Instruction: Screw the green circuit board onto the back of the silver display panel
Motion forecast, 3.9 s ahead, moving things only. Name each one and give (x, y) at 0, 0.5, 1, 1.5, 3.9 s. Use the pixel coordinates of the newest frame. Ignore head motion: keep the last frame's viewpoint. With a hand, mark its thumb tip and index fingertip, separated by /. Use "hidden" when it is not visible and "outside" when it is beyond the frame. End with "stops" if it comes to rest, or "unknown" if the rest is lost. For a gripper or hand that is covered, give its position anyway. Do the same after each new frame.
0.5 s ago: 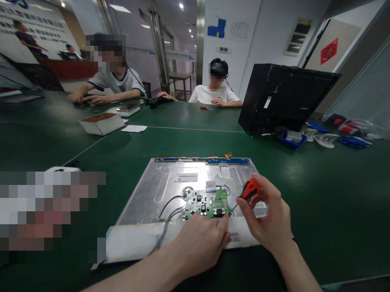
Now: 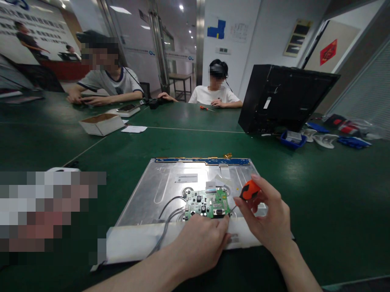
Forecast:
right hand: (239, 198)/(251, 176) (242, 200)/(251, 174) (241, 200)/(247, 176) (242, 199)/(247, 176) (239, 196)/(245, 170)

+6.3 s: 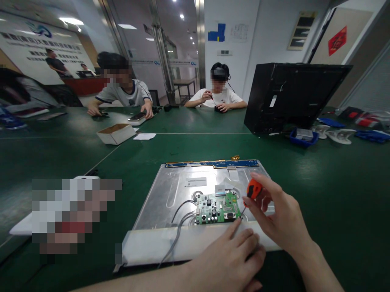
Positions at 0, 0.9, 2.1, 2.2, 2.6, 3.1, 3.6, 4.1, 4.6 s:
left hand: (263, 290)/(265, 255) (264, 287)/(265, 254) (261, 282)/(261, 252) stops

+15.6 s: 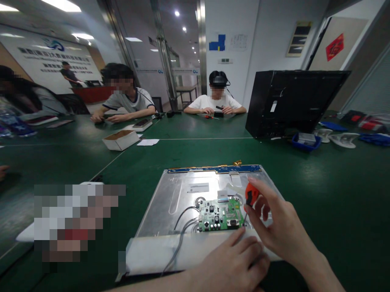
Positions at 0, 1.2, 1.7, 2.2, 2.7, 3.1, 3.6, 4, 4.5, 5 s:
left hand: outside/(269, 261) outside/(266, 262) (267, 287)/(266, 261) (263, 268)/(265, 261) (263, 265)/(264, 259) (262, 267)/(264, 260) (263, 265)/(265, 259) (262, 266)/(264, 259) stops

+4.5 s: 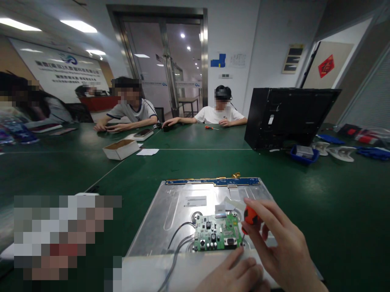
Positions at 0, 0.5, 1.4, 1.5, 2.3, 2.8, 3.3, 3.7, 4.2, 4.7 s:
orange and black screwdriver: (249, 218) (249, 217) (250, 214) (256, 221) (256, 218) (252, 216) (256, 219) (251, 214) (257, 219) (256, 217)
left hand: outside/(261, 282) outside/(263, 284) outside/(268, 290) outside/(268, 290) outside/(272, 288) stops
right hand: (252, 222)/(245, 203) (253, 220)/(244, 202) (254, 219)/(251, 199) (250, 221)/(255, 205) (251, 218)/(253, 203) (254, 217)/(250, 201) (249, 218)/(255, 206) (254, 216)/(251, 199) (252, 220)/(257, 207) (249, 220)/(254, 205)

